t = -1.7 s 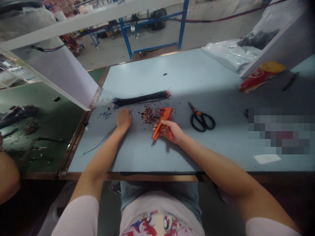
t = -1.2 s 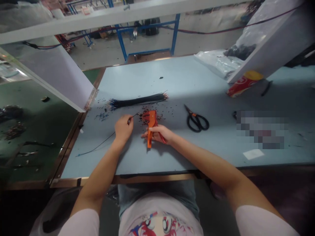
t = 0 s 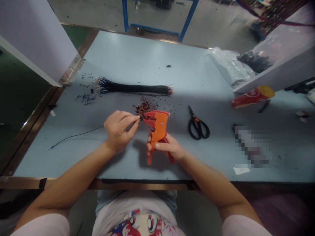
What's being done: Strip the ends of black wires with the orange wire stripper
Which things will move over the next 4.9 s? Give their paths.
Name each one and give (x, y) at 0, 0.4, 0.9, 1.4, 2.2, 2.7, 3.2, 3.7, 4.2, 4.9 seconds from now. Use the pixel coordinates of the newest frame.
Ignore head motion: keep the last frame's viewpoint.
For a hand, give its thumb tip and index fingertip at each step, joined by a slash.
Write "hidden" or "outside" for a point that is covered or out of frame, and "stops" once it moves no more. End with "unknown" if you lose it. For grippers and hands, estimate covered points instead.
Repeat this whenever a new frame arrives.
orange wire stripper: (159, 130) (160, 132) (161, 132) (160, 132) (162, 133) (162, 133) (161, 130) (170, 120) (161, 126) (158, 130)
single black wire: (96, 128) (98, 128) (98, 127) (99, 128) (101, 127) (101, 127) (100, 126) (90, 125) (93, 127) (98, 127)
left hand: (138, 121)/(139, 119) (140, 123)/(141, 121) (140, 123)/(142, 122) (140, 124)/(142, 124) (140, 125)/(142, 125) (140, 125)/(142, 125) (140, 123)/(141, 124) (127, 113)/(129, 114) (134, 118)/(136, 118) (139, 122)/(140, 122)
right hand: (155, 145)/(149, 141) (156, 146)/(151, 146) (155, 146)/(153, 148) (155, 145)/(154, 149) (155, 149)/(157, 153) (154, 150)/(159, 156) (155, 142)/(159, 148) (167, 128)/(163, 129) (164, 144)/(156, 129) (155, 143)/(151, 138)

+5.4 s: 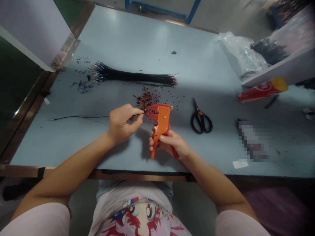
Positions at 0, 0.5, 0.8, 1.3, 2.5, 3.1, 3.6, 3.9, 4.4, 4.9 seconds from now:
orange wire stripper: (162, 124) (163, 126) (163, 126) (163, 127) (165, 126) (165, 126) (165, 126) (185, 114) (179, 118) (177, 119)
single black wire: (99, 117) (101, 118) (101, 118) (100, 117) (101, 116) (101, 116) (101, 115) (92, 114) (108, 118) (112, 120)
left hand: (141, 115)/(143, 116) (142, 116)/(144, 118) (143, 117)/(145, 118) (142, 117)/(144, 117) (142, 118)/(143, 120) (142, 118)/(143, 120) (143, 118)/(144, 119) (138, 112)/(138, 114) (146, 130)/(150, 133) (155, 138)/(156, 137)
right hand: (160, 138)/(152, 134) (161, 141)/(153, 139) (160, 141)/(154, 140) (159, 142)/(154, 142) (158, 140)/(163, 146) (158, 141)/(158, 144) (159, 140)/(156, 143) (177, 121)/(173, 126) (165, 135)/(164, 126) (161, 134)/(162, 129)

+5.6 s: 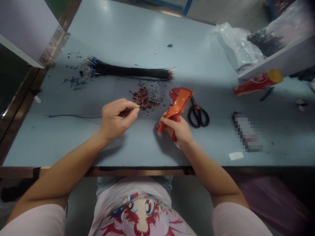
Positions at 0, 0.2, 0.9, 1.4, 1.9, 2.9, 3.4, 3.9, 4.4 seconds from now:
orange wire stripper: (176, 109) (175, 108) (163, 115) (164, 118) (161, 121) (161, 121) (160, 116) (169, 107) (169, 101)
single black wire: (93, 117) (92, 119) (93, 117) (108, 128) (106, 129) (107, 129) (102, 132) (85, 114) (85, 115)
left hand: (137, 109)/(138, 111) (136, 107)/(137, 109) (136, 105)/(137, 105) (151, 118)/(150, 118) (154, 122)/(155, 121) (156, 122)/(155, 122) (149, 120)/(149, 122) (135, 107)/(137, 106) (134, 106)/(135, 106)
right hand: (163, 120)/(166, 115) (163, 124)/(163, 115) (158, 133)/(152, 126) (165, 132)/(155, 130) (164, 132)/(154, 135) (161, 128)/(160, 139) (159, 115)/(160, 126) (169, 115)/(162, 117) (166, 108)/(160, 107)

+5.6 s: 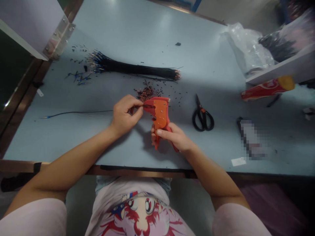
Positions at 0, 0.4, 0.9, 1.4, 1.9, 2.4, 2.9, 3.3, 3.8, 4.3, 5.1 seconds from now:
orange wire stripper: (161, 117) (162, 118) (163, 118) (165, 119) (165, 119) (172, 112) (166, 115) (165, 117) (164, 118) (164, 119) (181, 106)
left hand: (142, 107)/(143, 108) (141, 108)/(142, 111) (142, 108)/(142, 111) (143, 110)/(143, 113) (142, 110)/(144, 113) (139, 106)/(139, 109) (142, 105)/(142, 105) (142, 108)/(145, 109) (143, 109)/(144, 111) (142, 109)/(144, 112) (137, 103)/(136, 108)
right hand: (156, 132)/(153, 132) (156, 131)/(155, 134) (158, 136)/(156, 134) (158, 134)/(158, 136) (157, 134)/(161, 139) (167, 123)/(172, 131) (162, 132)/(157, 131) (161, 133)/(155, 133) (160, 134)/(156, 135) (159, 134)/(157, 137) (176, 115)/(178, 125)

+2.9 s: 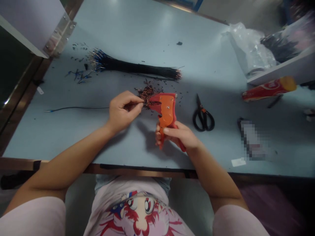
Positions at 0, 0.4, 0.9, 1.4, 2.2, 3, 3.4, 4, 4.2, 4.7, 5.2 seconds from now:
orange wire stripper: (166, 114) (165, 117) (165, 117) (165, 118) (182, 105) (166, 115) (166, 115) stops
left hand: (142, 104)/(143, 104) (143, 106)/(145, 107) (143, 108)/(145, 110) (143, 108)/(144, 111) (137, 102)/(136, 107) (143, 104)/(144, 105) (144, 106)/(145, 107) stops
right hand: (162, 131)/(157, 130) (161, 133)/(156, 132) (160, 134)/(156, 134) (159, 133)/(157, 136) (177, 114)/(178, 124) (164, 128)/(160, 131) (164, 129)/(159, 132) (159, 127)/(165, 136) (159, 127)/(162, 136) (162, 132)/(153, 133) (161, 130)/(156, 134)

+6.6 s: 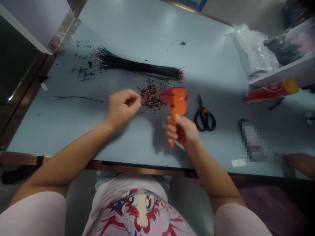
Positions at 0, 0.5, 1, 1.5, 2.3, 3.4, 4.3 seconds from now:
orange wire stripper: (177, 108) (169, 111) (167, 114) (167, 115) (167, 118) (167, 118) (175, 109)
single black wire: (98, 100) (101, 101) (105, 101) (113, 106) (118, 111) (119, 111) (103, 100)
left hand: (140, 97)/(138, 101) (141, 96)/(143, 95) (144, 99)/(145, 98) (152, 109)/(151, 109) (158, 118)/(160, 118) (160, 119)/(161, 118) (142, 101)/(144, 99)
right hand: (177, 112)/(175, 122) (167, 120)/(160, 123) (164, 125)/(158, 126) (167, 125)/(158, 127) (170, 125)/(162, 132) (166, 119)/(164, 132) (175, 117)/(167, 116)

